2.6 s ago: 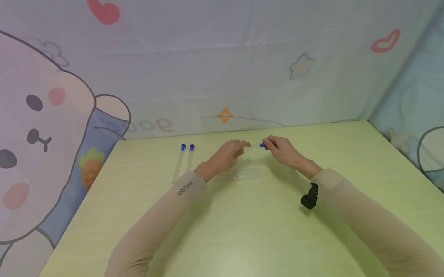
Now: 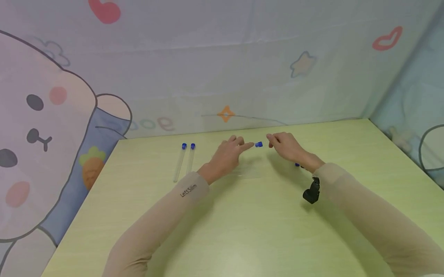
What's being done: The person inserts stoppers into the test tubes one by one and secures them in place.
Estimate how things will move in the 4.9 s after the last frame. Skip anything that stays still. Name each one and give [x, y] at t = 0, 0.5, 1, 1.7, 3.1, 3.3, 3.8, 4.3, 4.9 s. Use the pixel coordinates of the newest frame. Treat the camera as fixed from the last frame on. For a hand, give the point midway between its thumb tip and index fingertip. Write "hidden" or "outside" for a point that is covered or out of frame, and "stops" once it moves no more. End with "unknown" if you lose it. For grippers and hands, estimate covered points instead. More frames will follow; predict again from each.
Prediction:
clear test tube: [243, 149] [227, 145] [205, 141] [183, 143] [173, 163] [173, 163] hidden hidden [170, 165]
blue stopper: [259, 145] [242, 138] [217, 131] [193, 130] [177, 146] stops
blue stopper: hidden [309, 167] [309, 167] [309, 167] [309, 167] [313, 168] [318, 167] stops
left hand: [242, 147] [227, 143] [208, 140] [188, 139] [177, 153] [177, 152] [182, 150] [199, 149] [224, 158]
right hand: [265, 142] [281, 144] [287, 147] [287, 151] [290, 162] stops

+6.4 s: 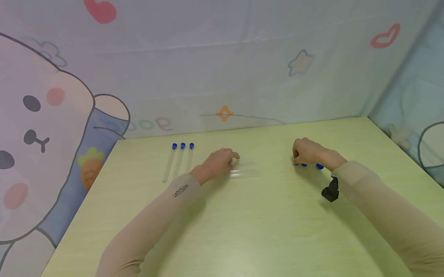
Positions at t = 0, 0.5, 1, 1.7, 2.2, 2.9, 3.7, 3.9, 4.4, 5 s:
clear test tube: [239, 162] [239, 150] [239, 147] [240, 147] [242, 146] [243, 145] [243, 144] [243, 144] [244, 145] [245, 147]
blue stopper: hidden [293, 160] [268, 142] [260, 143] stops
left hand: [233, 160] [234, 150] [234, 148] [235, 149] [236, 148] [238, 148] [239, 147] [239, 147] [241, 147] [243, 149]
right hand: [288, 161] [285, 158] [266, 143] [258, 144] [257, 143] [255, 142] [256, 140] [255, 139] [257, 141] [258, 142]

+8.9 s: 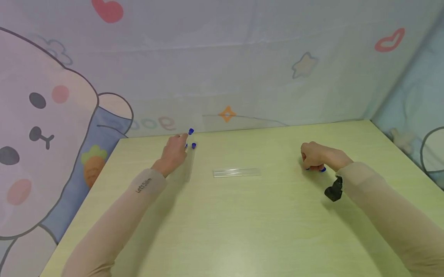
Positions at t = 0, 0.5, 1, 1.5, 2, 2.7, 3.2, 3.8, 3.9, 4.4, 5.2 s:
clear test tube: [184, 144] [168, 151] [165, 160] [167, 163] stops
clear test tube: [237, 171] [237, 171] [237, 171] [237, 171] [237, 171] [237, 171] [237, 171] [237, 171] [237, 172] [239, 167] [242, 148]
blue stopper: [191, 132] [174, 137] [170, 143] [171, 146] stops
left hand: [186, 143] [170, 149] [166, 155] [167, 158] [168, 157] [188, 151] [216, 155] [231, 164] [233, 165] [236, 165] [234, 149]
right hand: [302, 164] [301, 164] [302, 164] [301, 164] [300, 164] [301, 164] [302, 163] [303, 164] [302, 164] [303, 164] [283, 146]

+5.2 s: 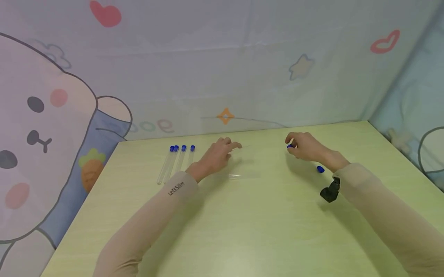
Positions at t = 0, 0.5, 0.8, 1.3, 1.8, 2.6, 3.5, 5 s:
blue stopper: [290, 145] [278, 141] [270, 141] [263, 144] stops
left hand: [233, 150] [235, 149] [236, 149] [238, 150] [239, 150] [242, 149] [243, 151] [246, 149]
right hand: [281, 147] [271, 143] [266, 143] [260, 144] [257, 146] [257, 144] [258, 145] [258, 141]

